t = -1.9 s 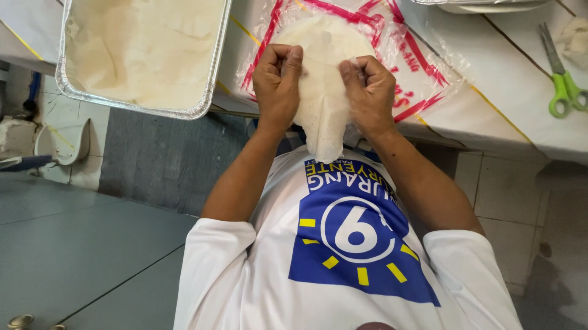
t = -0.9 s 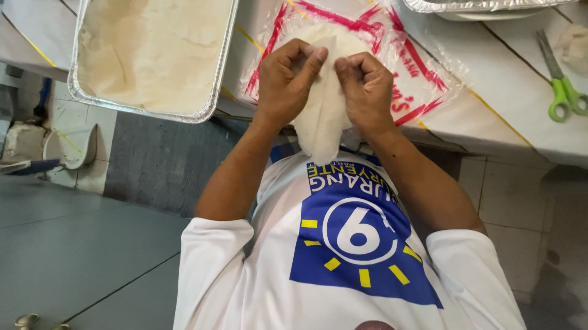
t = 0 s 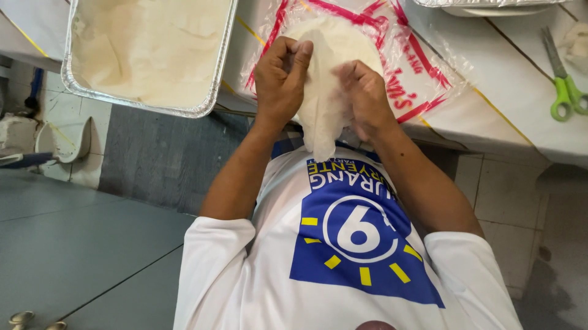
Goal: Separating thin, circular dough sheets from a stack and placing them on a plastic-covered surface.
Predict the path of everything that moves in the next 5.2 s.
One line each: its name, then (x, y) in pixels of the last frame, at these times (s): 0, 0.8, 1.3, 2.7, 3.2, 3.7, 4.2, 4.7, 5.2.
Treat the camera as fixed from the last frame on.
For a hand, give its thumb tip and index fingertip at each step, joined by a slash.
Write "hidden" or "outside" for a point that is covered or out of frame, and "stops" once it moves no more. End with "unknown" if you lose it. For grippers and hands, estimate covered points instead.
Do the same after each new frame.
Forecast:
left hand: (307, 44)/(302, 64) (303, 43)/(295, 61) (305, 50)/(292, 64) (292, 52)/(283, 66) (283, 54)/(274, 68) (275, 54)/(268, 70) (268, 58)/(263, 74) stops
right hand: (342, 69)/(332, 72) (341, 75)/(345, 82) (340, 79)/(344, 84) (355, 80)/(360, 83) (360, 78)/(363, 82) (364, 77)/(368, 81) (370, 75)/(372, 79) (378, 75)/(382, 80) (382, 77)/(387, 82)

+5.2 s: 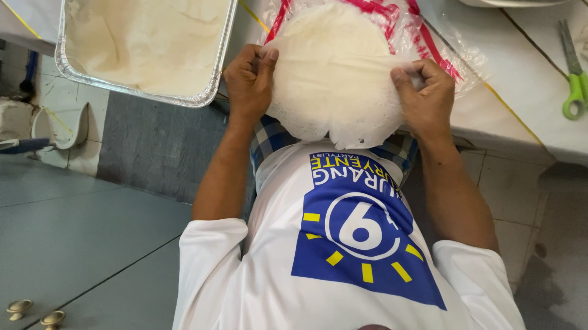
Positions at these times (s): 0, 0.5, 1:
right hand: (394, 69)/(398, 74) (401, 71)/(406, 77) (413, 72)/(416, 78)

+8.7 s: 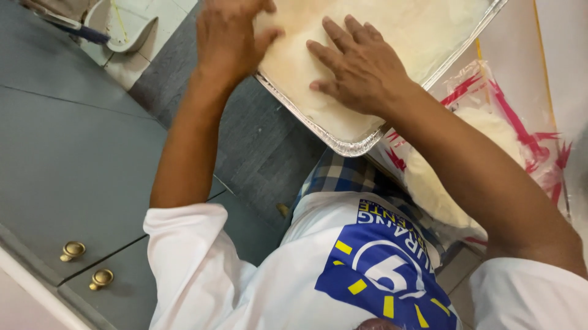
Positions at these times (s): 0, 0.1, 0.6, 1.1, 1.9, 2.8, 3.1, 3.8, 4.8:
thin round dough sheet: (340, 50) (341, 51) (342, 60) (345, 101) stops
left hand: (279, 32)/(266, 12) (287, 50)/(270, 24) (284, 58)/(265, 29) (350, 194)/(343, 171) (422, 197)/(416, 193) (416, 191)/(413, 187) (413, 188)/(411, 190) (406, 190)/(398, 191) (426, 200)/(436, 180)
right hand: (309, 84)/(309, 39) (307, 89)/(309, 38) (309, 84)/(315, 30) (512, 189)/(572, 155) (457, 217)/(487, 202) (432, 206)/(458, 198) (428, 203)/(452, 196) (436, 197)/(443, 197) (449, 192)/(453, 189)

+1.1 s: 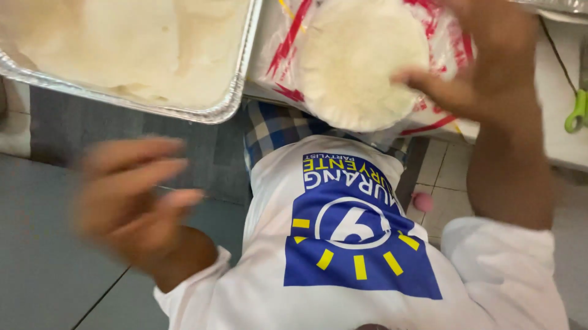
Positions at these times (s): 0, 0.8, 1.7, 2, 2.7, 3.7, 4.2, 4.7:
left hand: (196, 189)/(172, 168) (331, 124)/(326, 122) (325, 120)/(322, 117) (322, 119)/(321, 122) (315, 125)/(309, 129) (329, 129)/(328, 103) (326, 125)/(322, 105) (327, 107)/(346, 87)
right hand: (391, 77)/(431, 4) (371, 127)/(386, 98) (340, 130)/(357, 109) (335, 130)/(351, 111) (333, 122)/(340, 118) (346, 108)/(348, 102) (362, 116)/(364, 105) (389, 111)/(392, 101)

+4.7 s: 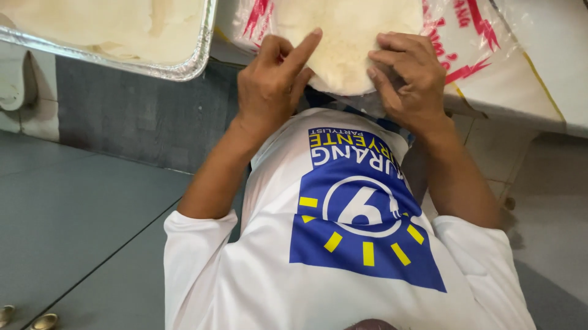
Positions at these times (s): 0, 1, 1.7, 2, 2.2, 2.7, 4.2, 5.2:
thin round dough sheet: (349, 31) (354, 19) (355, 7) (353, 11) (352, 6) (349, 6) (352, 16) (363, 6)
left hand: (304, 65)/(315, 35) (331, 43)/(314, 50) (331, 93)/(328, 75) (331, 92)/(330, 76) (325, 91)/(328, 72) (320, 88)/(323, 74) (334, 77)/(320, 41) (356, 41)/(344, 39)
right hand: (369, 65)/(371, 53) (342, 89)/(365, 56) (347, 67)/(356, 64) (334, 74)/(349, 58) (332, 64)/(344, 60) (342, 45)/(352, 52) (367, 68)/(378, 52) (388, 52)/(407, 47)

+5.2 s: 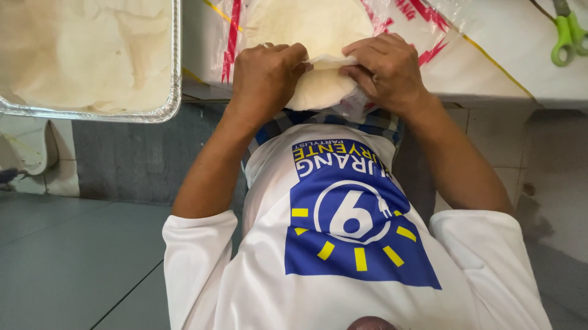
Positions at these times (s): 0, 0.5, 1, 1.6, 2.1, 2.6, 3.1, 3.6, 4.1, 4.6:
thin round dough sheet: (311, 33) (310, 25) (314, 24) (318, 18) (314, 17) (312, 20) (306, 30) (306, 26) (307, 20) (310, 15)
left hand: (306, 64)/(294, 64) (304, 55)/(287, 57) (323, 61)/(306, 61) (318, 49)/(300, 47) (316, 47)/(298, 44) (309, 57)/(296, 47) (290, 66)/(282, 67) (289, 53)/(281, 49) (289, 44)/(280, 42) (288, 35)/(280, 32)
right hand: (337, 68)/(353, 61) (340, 51)/(363, 54) (346, 68)/(363, 36) (351, 45)/(368, 41) (336, 49)/(351, 37) (333, 52)/(353, 43) (320, 60)/(332, 48) (318, 55)/(331, 44) (318, 48)/(339, 41) (326, 40)/(349, 34)

